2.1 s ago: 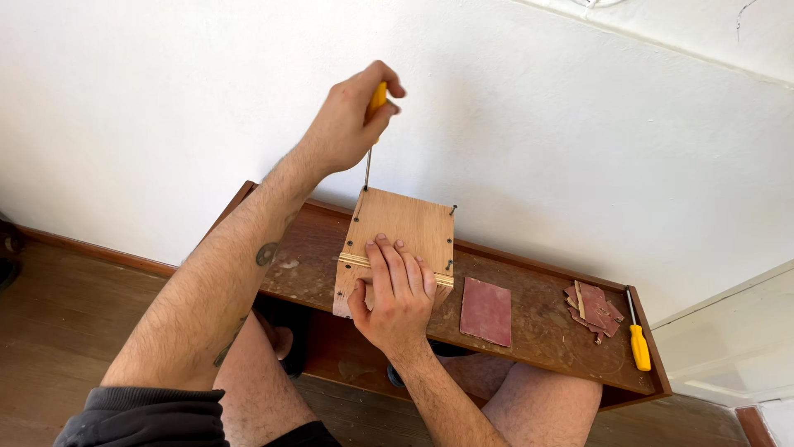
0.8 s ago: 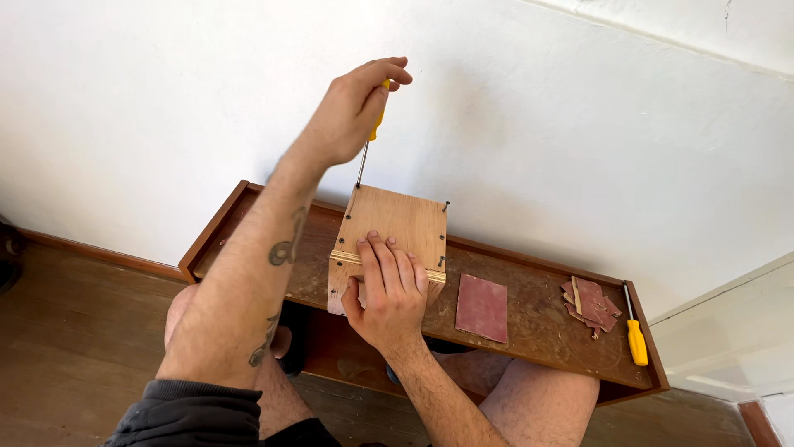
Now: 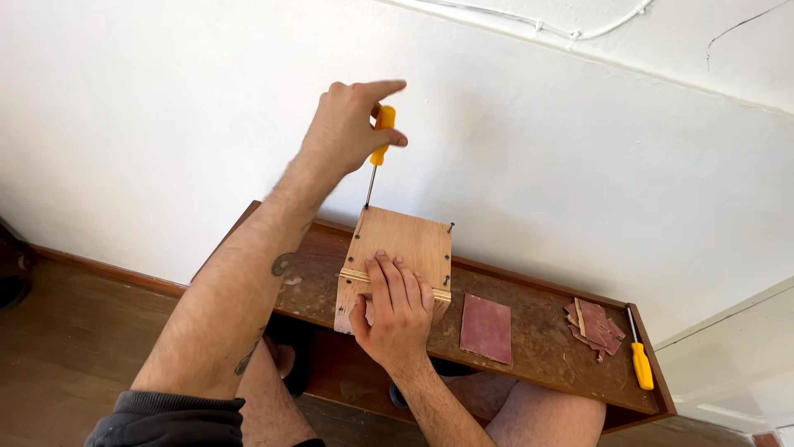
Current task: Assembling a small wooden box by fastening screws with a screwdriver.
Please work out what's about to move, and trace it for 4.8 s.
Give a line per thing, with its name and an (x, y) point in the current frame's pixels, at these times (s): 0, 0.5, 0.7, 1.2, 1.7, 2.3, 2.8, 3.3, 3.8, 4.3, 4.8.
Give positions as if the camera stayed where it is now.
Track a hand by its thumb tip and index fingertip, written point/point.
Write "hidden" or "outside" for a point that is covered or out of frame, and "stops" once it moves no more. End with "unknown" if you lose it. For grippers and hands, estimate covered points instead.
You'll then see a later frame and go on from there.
yellow-handled screwdriver: (378, 151) (381, 154) (370, 184) (378, 149) (368, 195) (367, 195) (368, 202) (371, 199) (374, 195) (374, 187) (373, 179)
left hand: (408, 145)/(409, 100) (410, 138)/(414, 113) (403, 119)/(379, 123) (393, 123)/(419, 115) (391, 96)/(406, 110) (347, 88)/(375, 100) (364, 86)/(372, 116) (413, 98)/(407, 137) (429, 93)/(400, 126) (396, 95)/(394, 128) (385, 100)/(376, 124)

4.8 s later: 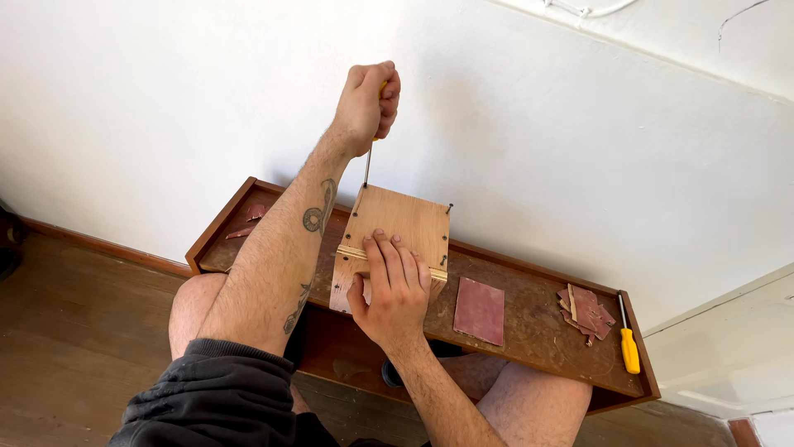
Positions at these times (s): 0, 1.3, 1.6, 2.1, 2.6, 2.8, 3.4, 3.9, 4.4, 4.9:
yellow-handled screwdriver: (371, 151) hidden (356, 199) (358, 195) (363, 179) (365, 173) (371, 153) (362, 146) (380, 133) (382, 171)
left hand: (386, 69)/(376, 94) (363, 97)/(377, 130) (380, 94)/(372, 124) (382, 101)/(368, 135) (363, 97)/(368, 133) (373, 99)/(371, 134) (391, 140)/(402, 135) (371, 128)/(368, 117) (379, 152)/(397, 128) (368, 215)/(373, 176)
right hand: (360, 273)/(366, 239) (359, 277)/(364, 239) (361, 275)/(367, 240) (362, 275)/(367, 240) (362, 276)/(367, 241) (362, 276)/(369, 244) (362, 275)/(369, 239) (360, 276)/(371, 238) (361, 102)/(383, 105) (350, 155)/(406, 141)

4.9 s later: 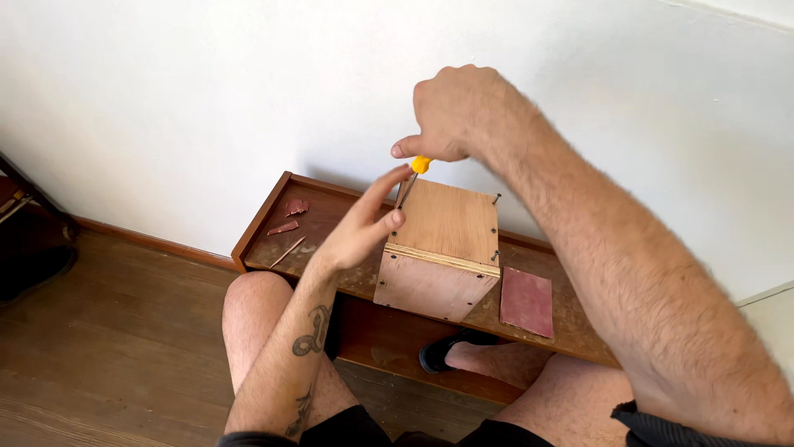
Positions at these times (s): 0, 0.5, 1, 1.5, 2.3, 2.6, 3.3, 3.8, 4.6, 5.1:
yellow-handled screwdriver: (419, 165) (421, 153) (414, 155) (425, 157) (413, 153) (427, 150) (416, 152) (414, 144) stops
left hand: (407, 213)/(408, 170) (413, 236)/(413, 180) (406, 177)/(426, 180) (415, 192)/(422, 181) (414, 200)/(421, 188) (411, 203)/(431, 195) (411, 197)/(434, 198) (380, 130)/(394, 71) (437, 109)/(476, 107) (434, 62)/(439, 102)
right hand: (386, 150)/(443, 132) (417, 168)/(444, 149) (414, 167)/(426, 150) (414, 160)/(458, 157) (418, 158)/(433, 139) (389, 128)/(452, 127) (410, 156)/(431, 144) (389, 148)/(403, 140) (390, 215)/(407, 195) (389, 249)/(421, 208)

